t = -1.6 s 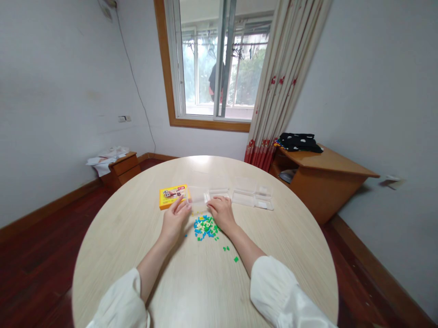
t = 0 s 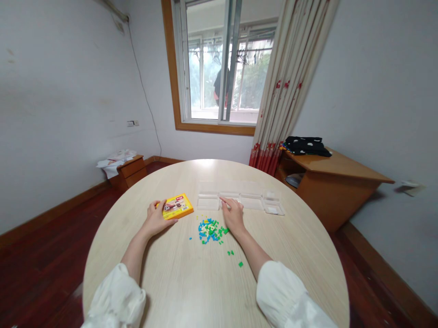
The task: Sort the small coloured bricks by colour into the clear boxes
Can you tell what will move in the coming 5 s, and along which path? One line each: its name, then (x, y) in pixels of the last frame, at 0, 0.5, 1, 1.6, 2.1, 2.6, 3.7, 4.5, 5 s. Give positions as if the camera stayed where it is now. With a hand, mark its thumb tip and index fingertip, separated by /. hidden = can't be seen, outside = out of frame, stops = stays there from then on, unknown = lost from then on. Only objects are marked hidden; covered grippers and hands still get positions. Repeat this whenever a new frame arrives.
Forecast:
yellow hinged plastic box: (176, 207) (182, 201) (203, 213) (205, 199) (203, 198) (206, 202) (149, 193) (156, 203) (159, 208)
left hand: (175, 218)/(166, 201) (184, 213)/(174, 197) (200, 220)/(197, 205) (184, 204)/(187, 202) (184, 203)/(185, 203) (188, 206)/(190, 206) (139, 202)/(136, 202) unknown
right hand: (224, 202)/(218, 198) (222, 204)/(217, 198) (214, 214)/(219, 197) (224, 209)/(228, 196) (228, 209)/(229, 197) (233, 212)/(232, 200) (222, 213)/(218, 207) (221, 219)/(213, 216) (206, 232)/(207, 217)

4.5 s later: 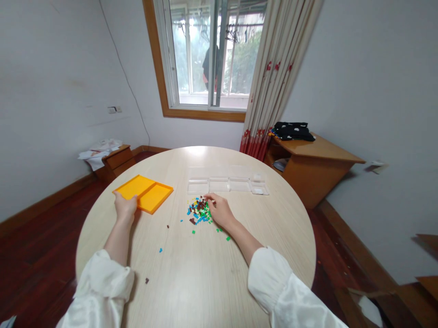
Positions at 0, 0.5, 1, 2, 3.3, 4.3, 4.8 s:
yellow hinged plastic box: (144, 189) (149, 194) (154, 192) stops
pile of small coloured bricks: (201, 210) (199, 210) (198, 211) (201, 220) (200, 203) hidden hidden
right hand: (209, 200)/(201, 198) (196, 213)/(196, 200) (188, 221)/(188, 208) (189, 220)/(187, 208) (197, 217)/(201, 194) (197, 211)/(193, 205) (199, 206)/(194, 204)

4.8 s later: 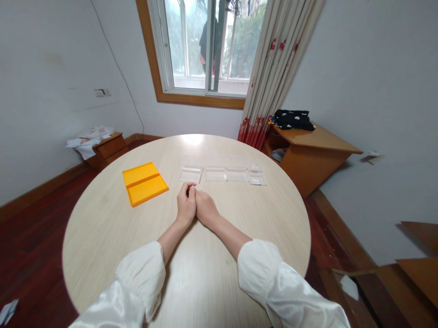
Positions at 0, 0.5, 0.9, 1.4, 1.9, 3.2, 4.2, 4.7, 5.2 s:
pile of small coloured bricks: hidden (196, 208) (196, 208) (199, 207) (196, 207) (192, 206) (198, 207) (205, 207) (201, 210)
left hand: (193, 187)/(196, 187) (188, 187)/(189, 187) (185, 185)/(187, 187) (191, 187)/(193, 186) unknown
right hand: (193, 197)/(188, 196) (192, 196)/(186, 189) (200, 194)/(192, 191) (201, 200)/(205, 186) (189, 212)/(190, 196) (195, 189)/(192, 197) (205, 193)/(197, 189) (219, 184)/(214, 180) (206, 189)/(202, 184)

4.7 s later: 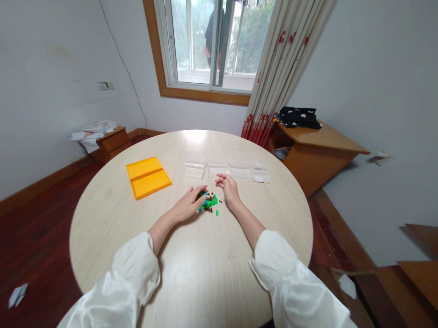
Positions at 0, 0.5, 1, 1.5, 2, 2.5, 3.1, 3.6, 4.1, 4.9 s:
left hand: (207, 197)/(209, 188) (199, 184)/(205, 183) (181, 183)/(183, 172) (193, 189)/(191, 179) (194, 191)/(195, 182) (194, 191)/(194, 180) (178, 183)/(177, 175) (172, 185)/(172, 179) (174, 184)/(178, 177) (181, 184)/(180, 185)
right hand: (223, 180)/(217, 176) (209, 184)/(206, 179) (217, 187)/(210, 180) stops

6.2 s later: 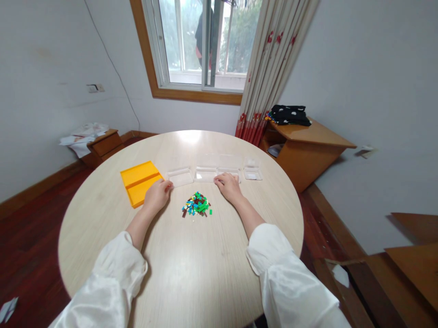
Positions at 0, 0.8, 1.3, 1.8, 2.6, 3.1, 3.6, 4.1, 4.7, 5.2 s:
left hand: (171, 186)/(172, 186) (171, 185)/(172, 185) (172, 185)/(172, 185) (172, 186)/(172, 186) (172, 185)/(172, 184) (167, 180)/(167, 173) (177, 185)/(180, 184) (188, 200)/(188, 202) (189, 199)/(190, 203) (189, 196)/(189, 201)
right hand: (216, 181)/(213, 181) (254, 181)/(252, 174) (249, 183)/(245, 174) (242, 184)/(238, 178) (238, 185)/(238, 181) (191, 208)/(187, 191) (185, 207)/(184, 203) (193, 196)/(186, 197) (201, 197)/(189, 196) (202, 195)/(193, 195)

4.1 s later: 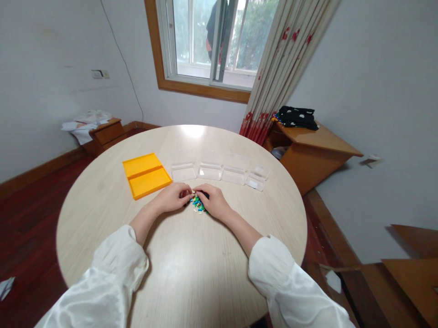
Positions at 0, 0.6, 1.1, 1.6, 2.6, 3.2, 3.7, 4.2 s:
small green brick: hidden hidden hidden hidden (190, 181) (191, 182) (191, 183) (174, 171)
left hand: (192, 196)/(191, 198) (193, 195)/(194, 199) (193, 192)/(193, 197) (190, 184)/(191, 188) (188, 179)/(187, 187) (190, 183)/(190, 183) (189, 184)/(191, 183) (173, 174)/(172, 176)
right hand: (197, 192)/(191, 193) (206, 194)/(194, 192) (206, 192)/(198, 192) (200, 194)/(199, 196) (210, 188)/(204, 187) (213, 188)/(207, 189) (221, 196)/(211, 195) (218, 198)/(208, 196)

